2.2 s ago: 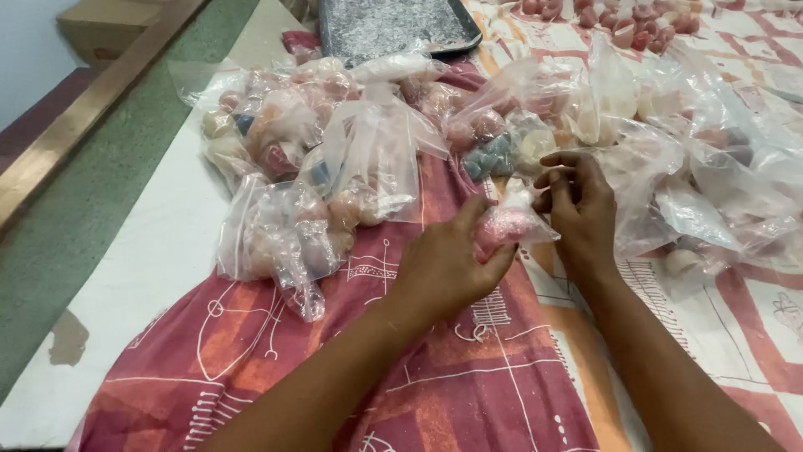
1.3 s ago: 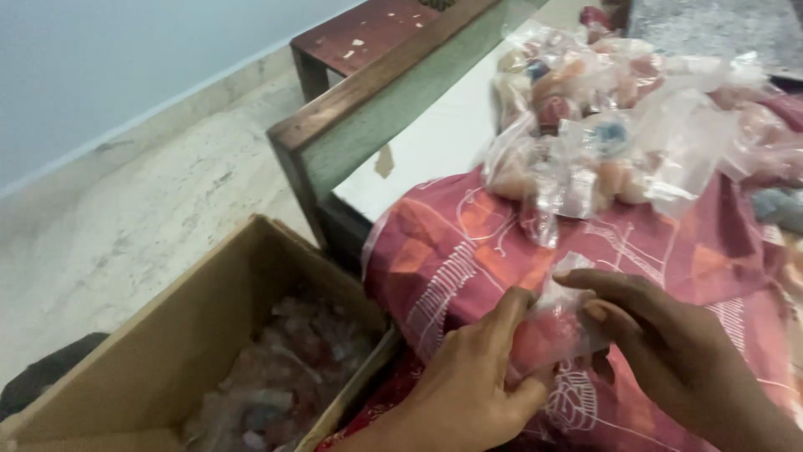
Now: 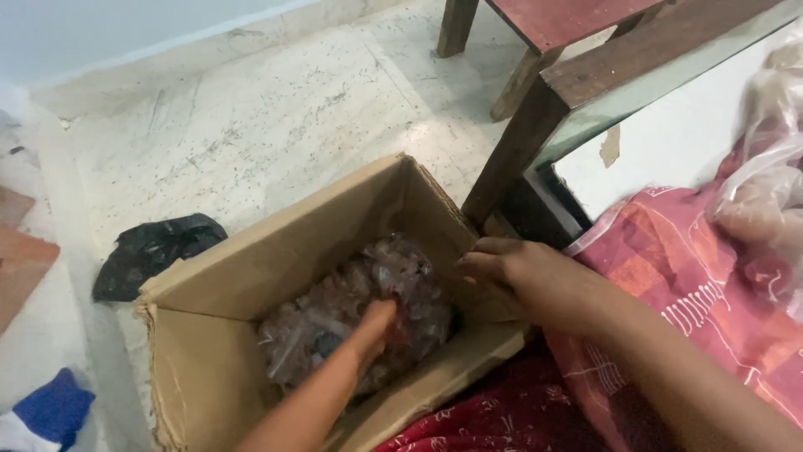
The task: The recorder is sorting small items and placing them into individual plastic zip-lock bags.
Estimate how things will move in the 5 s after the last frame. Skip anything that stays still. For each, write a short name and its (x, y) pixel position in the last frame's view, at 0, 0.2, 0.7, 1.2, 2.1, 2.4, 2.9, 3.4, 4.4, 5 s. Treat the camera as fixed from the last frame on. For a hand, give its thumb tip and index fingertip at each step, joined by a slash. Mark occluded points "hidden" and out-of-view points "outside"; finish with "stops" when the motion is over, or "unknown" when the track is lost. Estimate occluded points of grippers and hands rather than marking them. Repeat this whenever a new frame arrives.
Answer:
left hand: (396, 301)/(407, 311) (398, 305)/(406, 310) (414, 288)/(409, 277) (590, 283)/(603, 273) outside outside outside outside outside outside
right hand: (486, 287)/(460, 265) (486, 287)/(464, 265) (527, 281)/(496, 263) outside outside outside outside outside outside outside

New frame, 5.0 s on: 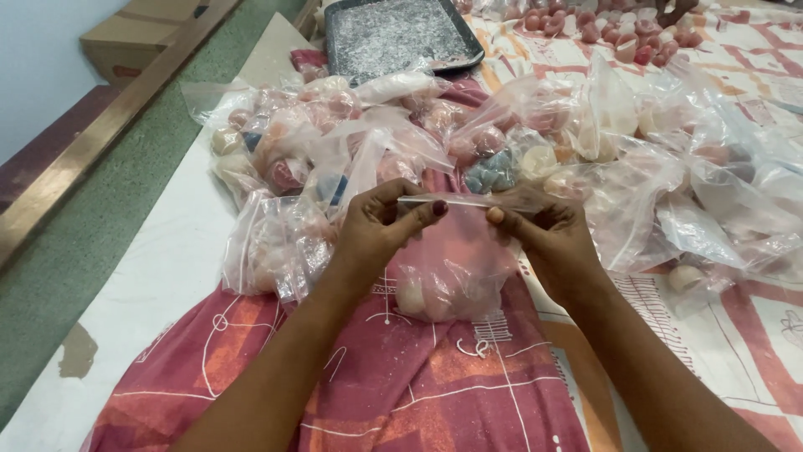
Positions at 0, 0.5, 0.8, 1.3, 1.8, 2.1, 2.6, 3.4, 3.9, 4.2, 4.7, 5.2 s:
zip-lock bag of cream and pale pink items: (454, 259) (452, 255) (463, 252) (459, 245) (456, 258) (449, 256) (451, 258) (452, 262) (450, 250) (460, 244) (452, 245) (453, 242)
left hand: (439, 211)/(436, 211) (426, 203)/(429, 196) (448, 227)/(442, 217) (439, 224)/(415, 177) (413, 229)/(431, 210) (400, 182)/(422, 207) (446, 237)/(432, 196) (421, 237)/(433, 229) (415, 219)/(429, 212) (419, 210)/(438, 208) (403, 189)/(429, 214) (422, 222)/(423, 208)
right hand: (497, 220)/(493, 218) (484, 237)/(472, 221) (490, 231)/(483, 222) (486, 228)/(477, 214) (491, 240)/(478, 220) (491, 229)/(475, 223) (474, 248)/(466, 207) (491, 250)/(468, 235) (503, 239)/(479, 223) (505, 232)/(485, 221) (512, 234)/(476, 220) (489, 228)/(477, 209)

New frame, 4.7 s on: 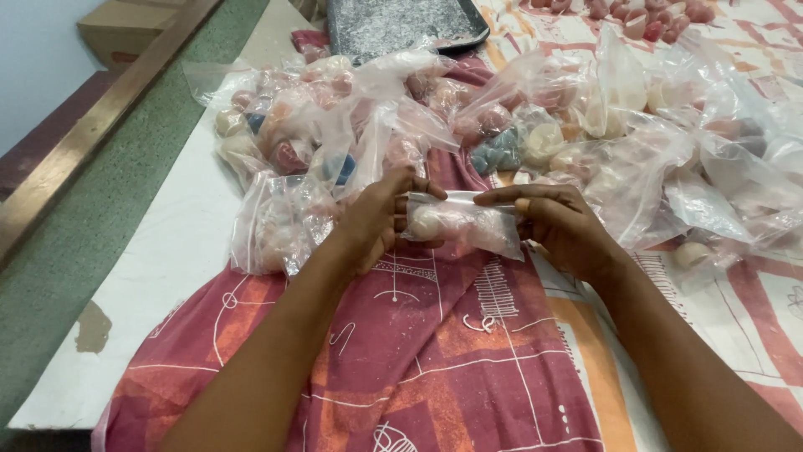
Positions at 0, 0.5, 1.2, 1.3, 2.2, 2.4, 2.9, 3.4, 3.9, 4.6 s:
zip-lock bag of cream and pale pink items: (462, 226) (462, 223) (458, 220) (458, 221) (469, 199) (468, 202) (491, 202) (481, 204) (465, 225) (460, 209)
left hand: (411, 170)/(437, 196) (430, 204)/(431, 190) (421, 197)/(433, 194) (417, 198)/(431, 197) (430, 181)/(437, 193) (433, 192)/(438, 186) (481, 233)/(487, 176) (493, 237)/(472, 170) (489, 241)/(480, 192) (473, 218)/(461, 175)
right hand: (522, 215)/(485, 202) (498, 209)/(486, 191) (480, 243)/(467, 198) (478, 238)/(467, 195) (487, 206)/(486, 160) (482, 200)/(476, 187) (485, 202)/(475, 198) (517, 184)/(486, 193) (494, 211)/(492, 200) (495, 175)/(485, 172)

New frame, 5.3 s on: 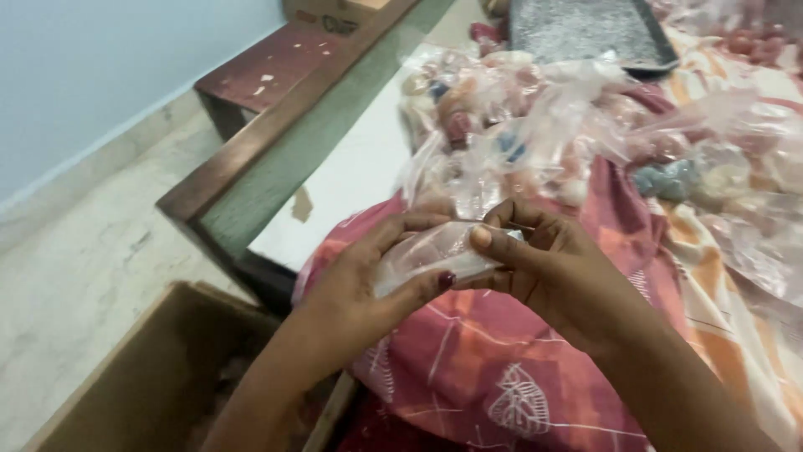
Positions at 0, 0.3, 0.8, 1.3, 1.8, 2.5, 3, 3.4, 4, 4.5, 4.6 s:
zip-lock bag of cream and pale pink items: (439, 255) (239, 350) (114, 419) (186, 386) (257, 372) (272, 377) hidden hidden hidden hidden hidden
small zip-lock bag of blue-grey items: (665, 180) (665, 180) (665, 180) (665, 180) (665, 180) (665, 180) (665, 180) (665, 180) (665, 180) (627, 191) (628, 194)
left hand: (445, 284)/(451, 225) (230, 391)/(245, 325) outside/(73, 422) (145, 379)/(149, 381) (234, 367)/(239, 363) (256, 364)/(244, 361) (219, 374)/(214, 365) (200, 297)/(189, 283) (630, 208)/(646, 199) (617, 215)/(612, 170) (616, 210)/(607, 166)
right hand: (489, 231)/(484, 231) (292, 312)/(283, 297) (147, 393)/(155, 387) (230, 378)/(217, 381) (284, 387)/(269, 374) (298, 389)/(289, 377) (253, 424)/(259, 413) (218, 423)/(228, 404) (609, 245)/(615, 239) (651, 197)/(641, 166) (649, 193)/(641, 164)

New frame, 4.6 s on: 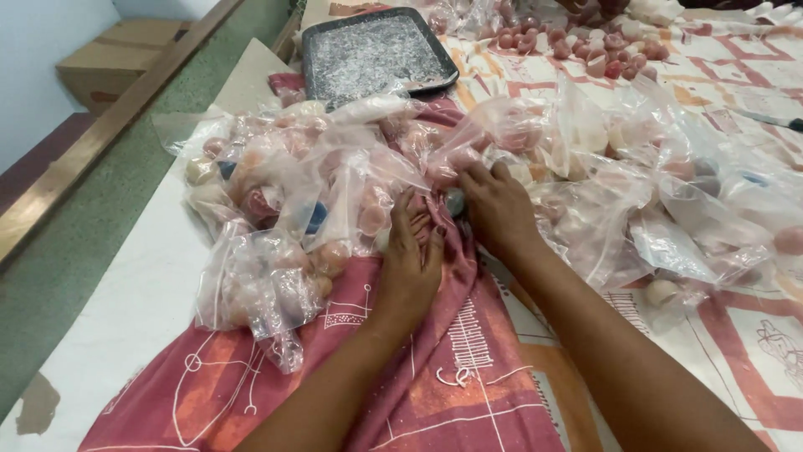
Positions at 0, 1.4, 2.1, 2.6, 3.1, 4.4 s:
small zip-lock bag of blue-grey items: (458, 201) (424, 276) (424, 279) (426, 278) (425, 272) (434, 273)
left hand: (441, 236)/(418, 191) (410, 261)/(415, 248) (423, 270)/(426, 254) (410, 263)/(413, 250) (403, 256)/(405, 248) (395, 253)/(392, 246)
right hand: (471, 198)/(454, 174) (460, 265)/(459, 245) (445, 272)/(444, 258) (454, 270)/(454, 256) (461, 266)/(462, 253) (483, 256)/(485, 241)

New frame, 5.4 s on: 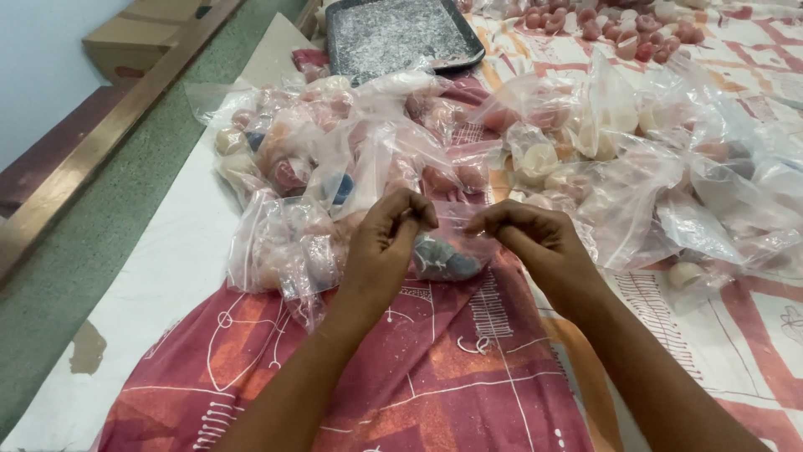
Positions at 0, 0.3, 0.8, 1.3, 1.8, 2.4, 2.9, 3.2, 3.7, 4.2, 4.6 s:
small zip-lock bag of blue-grey items: (452, 245) (454, 251) (456, 256) (458, 252) (365, 323) outside outside outside outside outside outside
left hand: (420, 216)/(429, 214) (446, 242)/(443, 223) (442, 238)/(434, 226) (429, 229)/(422, 214) (331, 292)/(334, 274) outside outside outside outside outside outside
right hand: (493, 232)/(478, 230) (469, 256)/(460, 216) (485, 246)/(474, 232) (491, 236)/(478, 225) (410, 336)/(381, 289) outside outside outside outside outside outside

